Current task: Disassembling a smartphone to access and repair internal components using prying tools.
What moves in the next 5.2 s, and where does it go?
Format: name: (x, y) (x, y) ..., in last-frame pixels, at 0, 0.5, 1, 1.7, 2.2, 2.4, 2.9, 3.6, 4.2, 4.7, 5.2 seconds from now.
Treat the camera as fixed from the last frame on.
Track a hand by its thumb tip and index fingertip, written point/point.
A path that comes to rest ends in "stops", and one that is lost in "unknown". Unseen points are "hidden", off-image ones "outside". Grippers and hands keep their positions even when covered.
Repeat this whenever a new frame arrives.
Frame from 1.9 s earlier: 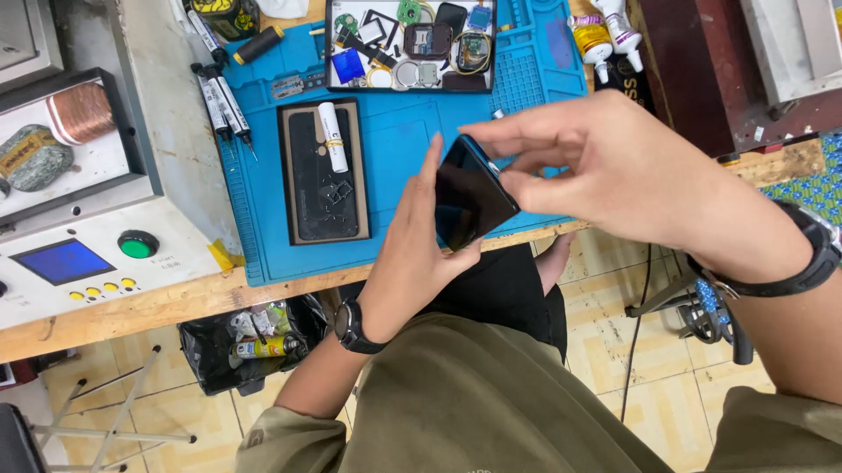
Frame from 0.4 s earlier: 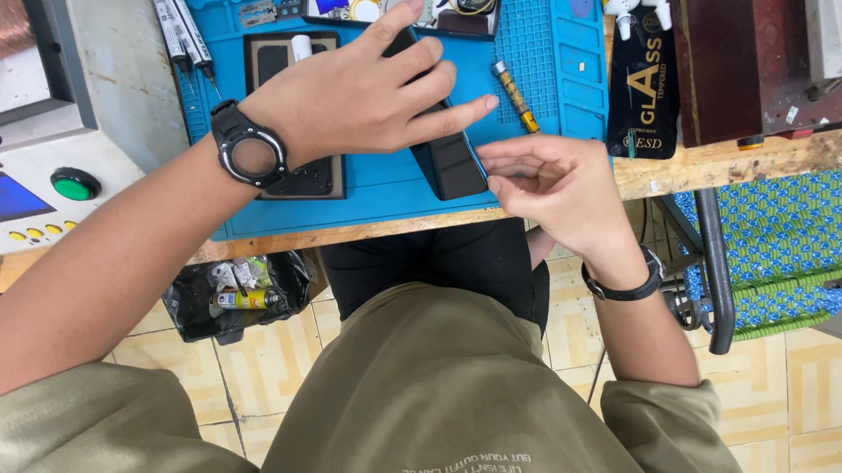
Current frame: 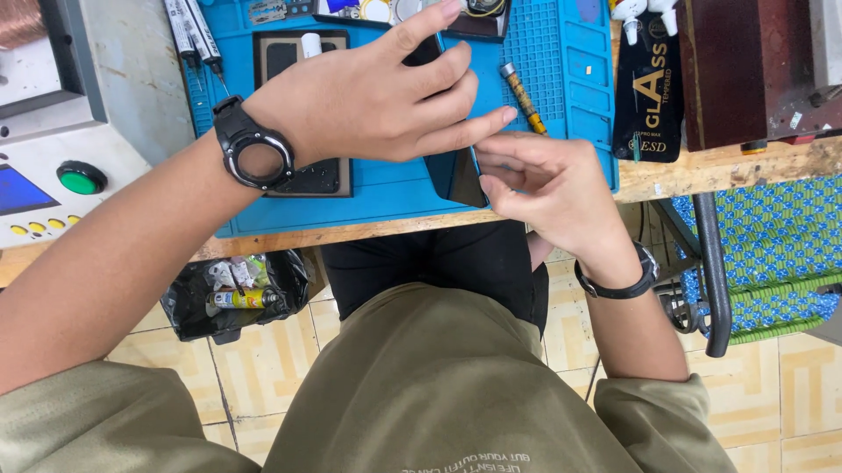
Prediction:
black smartphone with blue frame: (449, 160) (431, 126) (404, 128) (414, 124) (428, 124) (424, 124) (438, 143) (451, 158) (456, 166) (461, 148) (438, 137)
left hand: (453, 106)/(508, 106) (394, 17)/outside (403, 98)/(410, 28) (396, 113)/(439, 44) (472, 161)/(446, 51) (477, 173)/(382, 28) (491, 183)/(409, 50) (494, 193)/(430, 74) (481, 213)/(437, 108) (420, 161)/(479, 71) (433, 101)/(489, 91)
right hand: (484, 183)/(474, 141) (462, 169)/(461, 134) (449, 170)/(443, 124) (454, 112)/(459, 75) (470, 125)/(478, 76) (467, 124)/(462, 96) (474, 152)/(473, 124) (489, 164)/(478, 144) (478, 159)/(428, 94) (519, 144)/(519, 120) (480, 165)/(483, 146)

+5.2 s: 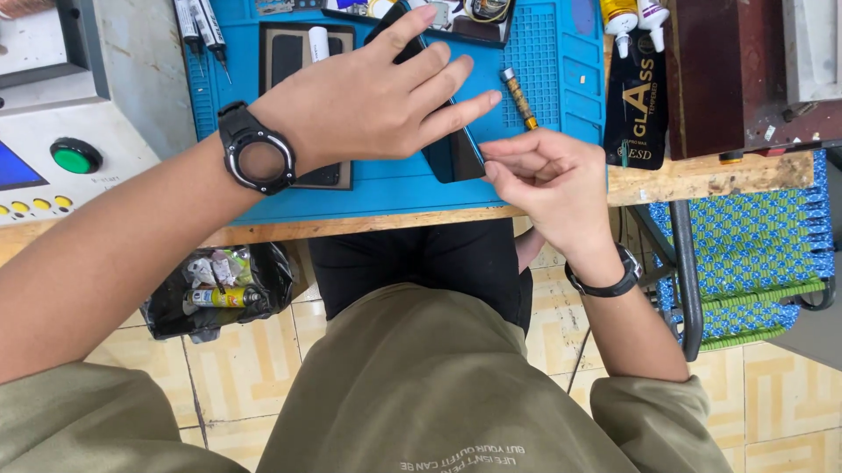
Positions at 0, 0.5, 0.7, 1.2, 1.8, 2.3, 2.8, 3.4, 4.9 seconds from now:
black smartphone with blue frame: (445, 137) (439, 134) (423, 112) (423, 121) (415, 119) (400, 110) (410, 115) (425, 122) (433, 128)
left hand: (442, 101)/(496, 95) (445, 72)/(506, 46) (403, 98)/(401, 3) (445, 98)/(429, 27) (396, 109)/(415, 38) (416, 110)/(398, 34) (429, 122)/(412, 52) (461, 165)/(434, 114) (476, 169)/(444, 138)
right hand: (484, 166)/(487, 148) (471, 161)/(471, 136) (464, 180)/(465, 153) (461, 148)/(458, 139) (447, 135)/(445, 127) (448, 165)/(442, 150) (460, 173)/(459, 171) (466, 147)/(465, 108) (470, 150)/(468, 130)

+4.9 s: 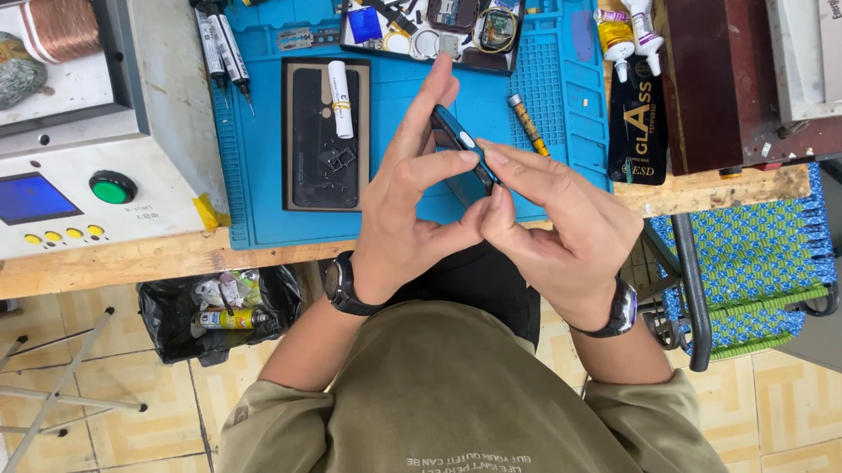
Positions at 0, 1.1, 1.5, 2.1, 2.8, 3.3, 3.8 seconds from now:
black smartphone with blue frame: (462, 158) (468, 159) (443, 138) (437, 134) (441, 136) stops
left hand: (501, 194)/(474, 167) (441, 121)/(499, 108) (441, 126)/(480, 121) (449, 142)/(407, 63) (462, 165)/(430, 86) (465, 169)/(434, 93) (474, 176)/(445, 117)
right hand: (496, 177)/(495, 159) (524, 198)/(518, 173) (493, 195)/(485, 151) (482, 199)/(469, 163) (469, 134)/(459, 99) (480, 133)/(451, 79) (484, 138)/(471, 115)

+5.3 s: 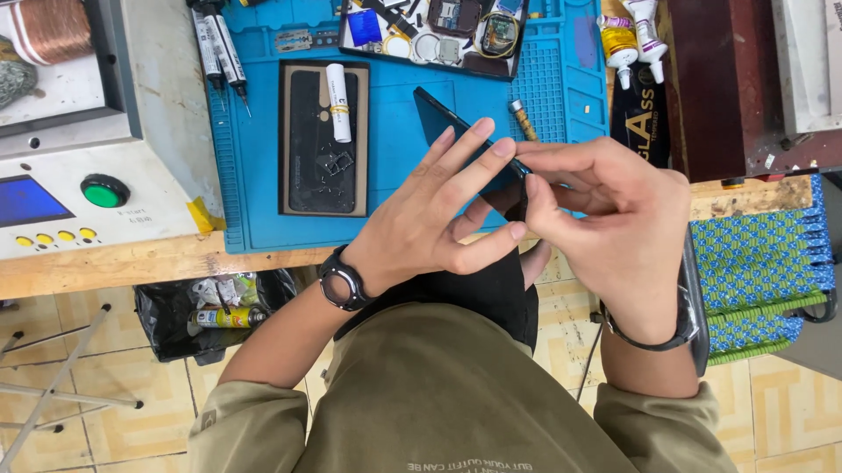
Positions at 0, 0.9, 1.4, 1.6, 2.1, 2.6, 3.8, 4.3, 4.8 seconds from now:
black smartphone with blue frame: (471, 152) (456, 156) (451, 153) (450, 153) (462, 144) (432, 134) (440, 129) stops
left hand: (515, 228)/(508, 161) (514, 243)/(500, 184) (499, 224)/(505, 233) (497, 223)/(505, 231) (450, 187)/(390, 110) (458, 156)/(369, 47) (472, 162)/(401, 42) (470, 166)/(409, 49) (475, 169)/(413, 51)
right hand: (525, 182)/(527, 158) (523, 183)/(521, 171) (519, 179)/(516, 167) (517, 179)/(515, 166) (527, 177)/(507, 156) (494, 193)/(487, 165) (471, 130)/(461, 119) (470, 131)/(459, 121) (468, 135)/(463, 127)

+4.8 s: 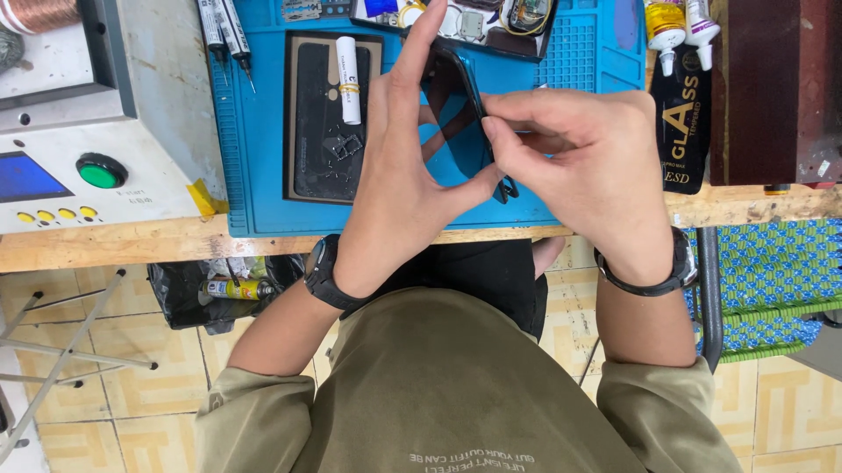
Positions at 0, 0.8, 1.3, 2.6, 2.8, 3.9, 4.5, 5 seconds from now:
black smartphone with blue frame: (463, 116) (461, 120) (462, 117) (460, 103) (454, 98) (452, 101) (457, 96) (464, 104)
left hand: (497, 159)/(436, 21) (498, 161)/(441, 26) (503, 161)/(451, 30) (484, 157)/(422, 18) (476, 155)/(416, 13) (477, 152)/(390, 17) (474, 157)/(396, 15) (467, 164)/(404, 45)
right hand: (492, 121)/(488, 111) (485, 108)/(481, 86) (503, 107)/(492, 82) (474, 115)/(479, 42) (469, 174)/(484, 65) (479, 175)/(474, 84) (473, 178)/(471, 80) (472, 182)/(486, 71)

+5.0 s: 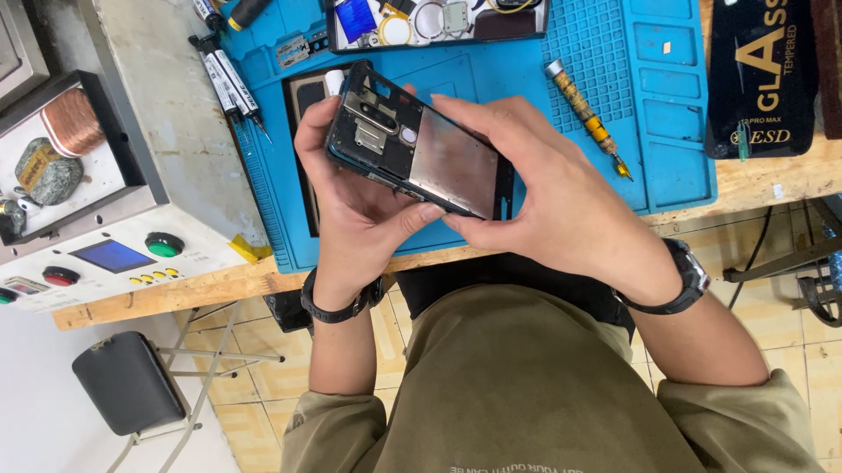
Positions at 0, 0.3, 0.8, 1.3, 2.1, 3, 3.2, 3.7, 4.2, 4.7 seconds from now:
black smartphone with blue frame: (418, 145) (437, 142) (446, 160) (454, 169) (440, 165) (459, 143) (462, 143) (464, 149) (466, 156) (468, 172)
left hand: (432, 209)/(339, 104) (452, 193)/(359, 94) (442, 206)/(326, 97) (410, 216)/(373, 114) (402, 197)/(392, 127) (396, 161)/(412, 158) (408, 170)/(418, 168) (436, 194)/(408, 173) (436, 202)/(407, 185) (438, 202)/(409, 183)
right hand: (451, 219)/(436, 102) (481, 207)/(455, 90) (500, 212)/(458, 105) (494, 214)/(443, 142) (476, 212)/(439, 154) (524, 148)/(497, 131) (488, 134)/(475, 119) (482, 138)/(454, 121) (471, 132)/(463, 135) (474, 158)/(463, 169)

